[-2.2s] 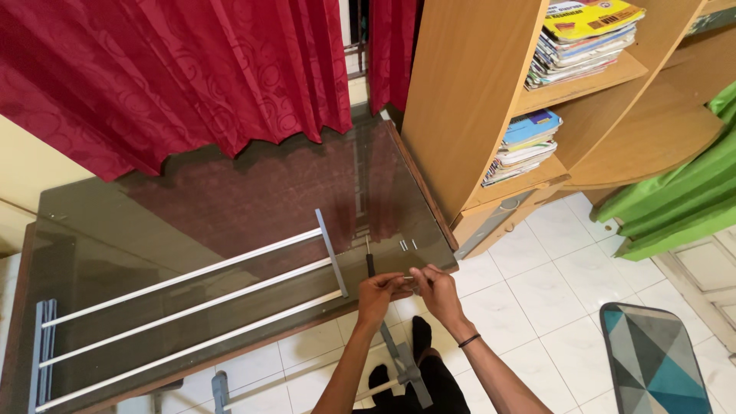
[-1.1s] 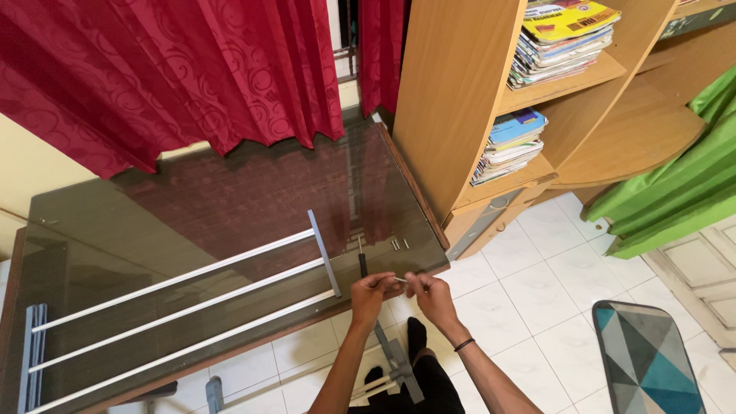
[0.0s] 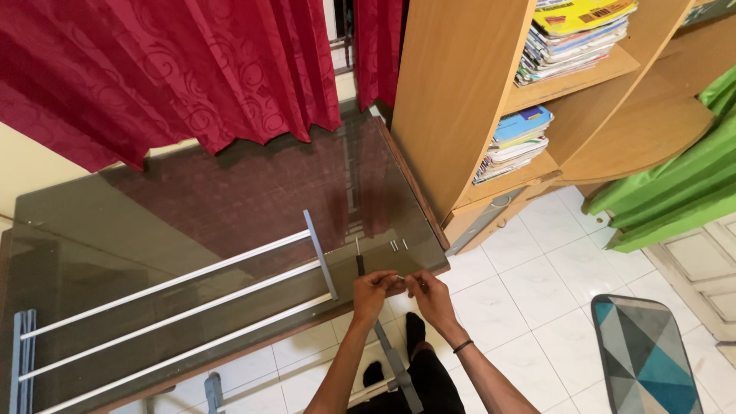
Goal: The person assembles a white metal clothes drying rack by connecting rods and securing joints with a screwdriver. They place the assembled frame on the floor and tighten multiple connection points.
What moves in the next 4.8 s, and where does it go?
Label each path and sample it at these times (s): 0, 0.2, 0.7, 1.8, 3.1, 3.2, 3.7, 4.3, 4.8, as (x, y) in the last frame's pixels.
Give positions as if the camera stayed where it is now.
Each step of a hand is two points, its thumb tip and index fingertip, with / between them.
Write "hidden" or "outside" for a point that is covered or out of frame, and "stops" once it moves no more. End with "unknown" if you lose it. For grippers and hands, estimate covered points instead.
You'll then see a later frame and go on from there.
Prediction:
small silver screw: (400, 277) (401, 274) (405, 259) (402, 238) stops
left hand: (392, 275)/(397, 271) (391, 273)/(396, 270) (390, 260)/(391, 256) (395, 248)/(396, 234) (399, 246)/(399, 231) (400, 246)/(398, 231) (399, 248)/(394, 227) (379, 318)/(376, 312) (378, 368)/(377, 351)
right hand: (409, 277)/(409, 280) (407, 278)/(410, 276) (411, 264)/(410, 260) (406, 240)/(407, 234) (408, 243)/(408, 241) (407, 244)/(408, 242) (408, 242)/(408, 238) (409, 315)/(404, 313) (402, 359)/(394, 354)

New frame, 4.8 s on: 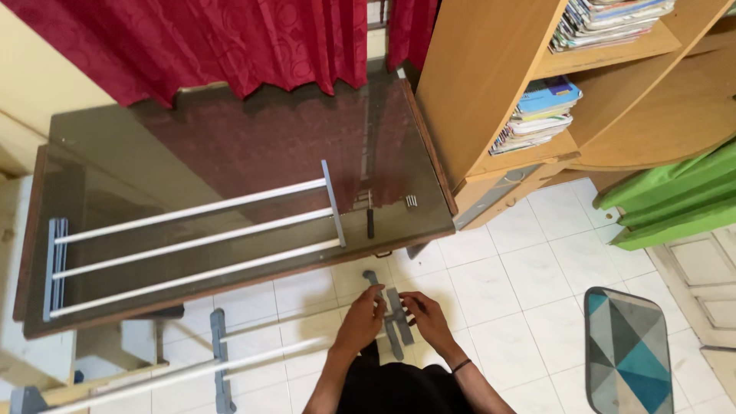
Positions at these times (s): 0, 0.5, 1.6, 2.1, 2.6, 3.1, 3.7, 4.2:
left hand: (383, 302)/(384, 288) (392, 322)/(391, 311) (386, 321)/(384, 316) (410, 305)/(388, 305) (404, 301)/(392, 314) (407, 313)/(390, 322) (401, 307)/(388, 325) (402, 316)/(388, 320)
right hand: (406, 300)/(398, 296) (417, 329)/(408, 315) (405, 325)/(404, 309) (415, 322)/(404, 312) (408, 313)/(397, 315) (386, 312)/(380, 316) (379, 307)/(370, 311) (376, 313)/(370, 319)

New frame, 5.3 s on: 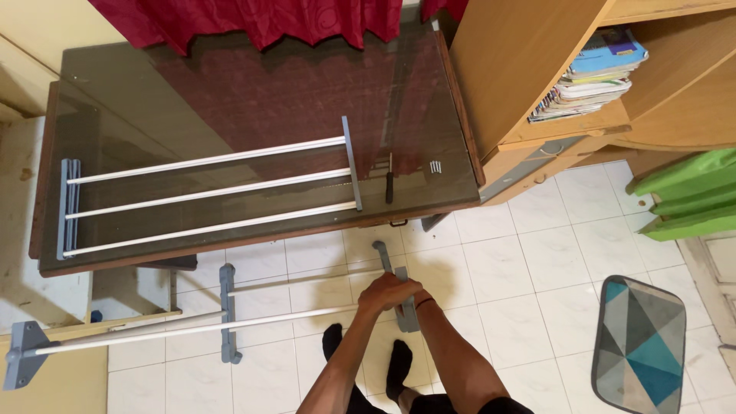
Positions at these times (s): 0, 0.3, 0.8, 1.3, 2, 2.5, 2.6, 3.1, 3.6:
white drying rack frame with grey joints: (265, 320) (262, 319) (259, 317) (258, 319) (260, 330) (262, 337) (259, 338) (239, 334) (198, 351)
left hand: (417, 289)/(401, 302) (414, 290)/(401, 301) (422, 292)/(412, 302) (422, 290)/(404, 304) (421, 280)/(399, 313) (347, 323)/(350, 310) (322, 320)/(326, 311) (220, 335)/(228, 318) (121, 373)/(118, 347)
right hand: (386, 274)/(381, 279) (387, 271)/(383, 275) (392, 262)/(389, 265) (394, 280)/(394, 284) (437, 282)/(421, 275) (452, 296)/(441, 286) (459, 302)/(456, 294) (266, 378)/(261, 370) (131, 369)/(126, 345)

